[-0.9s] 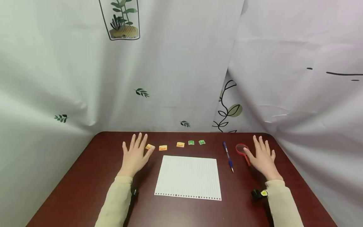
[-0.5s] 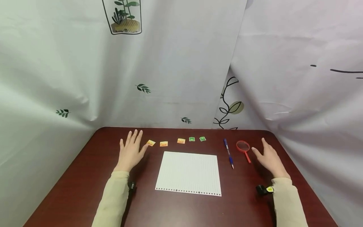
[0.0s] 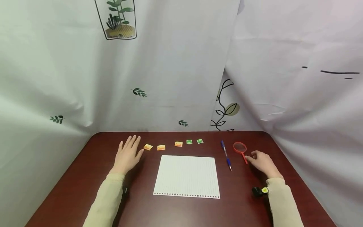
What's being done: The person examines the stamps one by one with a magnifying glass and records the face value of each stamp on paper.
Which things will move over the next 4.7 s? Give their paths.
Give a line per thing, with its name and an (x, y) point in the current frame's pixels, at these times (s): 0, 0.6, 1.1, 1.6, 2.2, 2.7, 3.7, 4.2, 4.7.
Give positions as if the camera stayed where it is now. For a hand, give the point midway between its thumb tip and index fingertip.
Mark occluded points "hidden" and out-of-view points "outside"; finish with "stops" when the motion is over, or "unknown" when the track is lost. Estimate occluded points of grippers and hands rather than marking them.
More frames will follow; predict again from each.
red magnifying glass: (241, 150) (241, 150) (241, 150) (241, 150) (238, 150) (231, 143) (185, 129) (164, 136) (152, 144)
left hand: (137, 144) (140, 146) (143, 150) stops
right hand: (249, 157) (243, 160) (244, 159) (245, 160) (244, 160) (236, 151) (187, 138) (166, 145) (153, 152)

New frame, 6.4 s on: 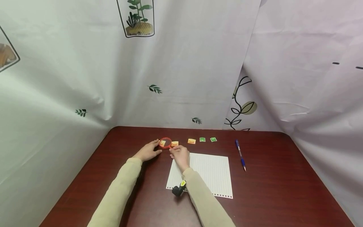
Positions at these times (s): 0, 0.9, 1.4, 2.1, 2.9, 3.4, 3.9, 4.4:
red magnifying glass: (168, 145) (167, 141) (193, 128) (232, 127) (264, 142) (266, 147) stops
right hand: (167, 151) (168, 147) (194, 135) (234, 134) (267, 148) (271, 153) (269, 157) (268, 157)

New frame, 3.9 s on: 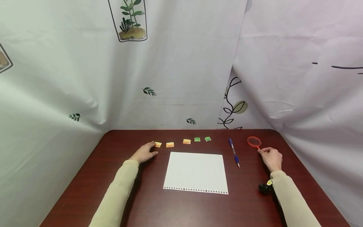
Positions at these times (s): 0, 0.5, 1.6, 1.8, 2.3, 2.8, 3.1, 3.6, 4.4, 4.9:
blue ballpoint pen: (234, 153) (234, 153) (234, 153) (234, 153) (234, 153) (234, 152) (235, 152) (238, 145) (219, 140) (204, 146)
white lined sheet of paper: (196, 172) (196, 172) (196, 172) (196, 172) (196, 172) (200, 169) (205, 168) stops
left hand: (153, 149) (152, 149) (162, 156) (165, 157) (170, 164) (175, 163) (180, 163) stops
right hand: (261, 153) (260, 154) (251, 146) (245, 148) (237, 155) (233, 158) (236, 158) (236, 150) (210, 142) (192, 148)

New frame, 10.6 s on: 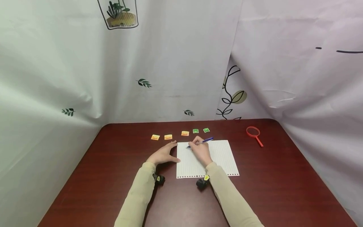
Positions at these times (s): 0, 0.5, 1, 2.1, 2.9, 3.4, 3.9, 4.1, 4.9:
blue ballpoint pen: (200, 143) (201, 143) (200, 142) (201, 142) (204, 141) (202, 143) (214, 143) (223, 141) (249, 143)
right hand: (189, 145) (189, 145) (189, 145) (191, 145) (192, 144) (189, 141) (201, 142) (210, 140) (240, 141)

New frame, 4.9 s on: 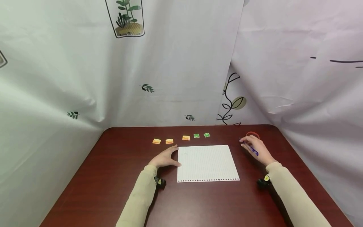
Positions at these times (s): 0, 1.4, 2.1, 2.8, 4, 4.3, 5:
blue ballpoint pen: (249, 147) (247, 159) stops
right hand: (240, 145) (243, 152) (243, 152) (258, 141) (259, 150) stops

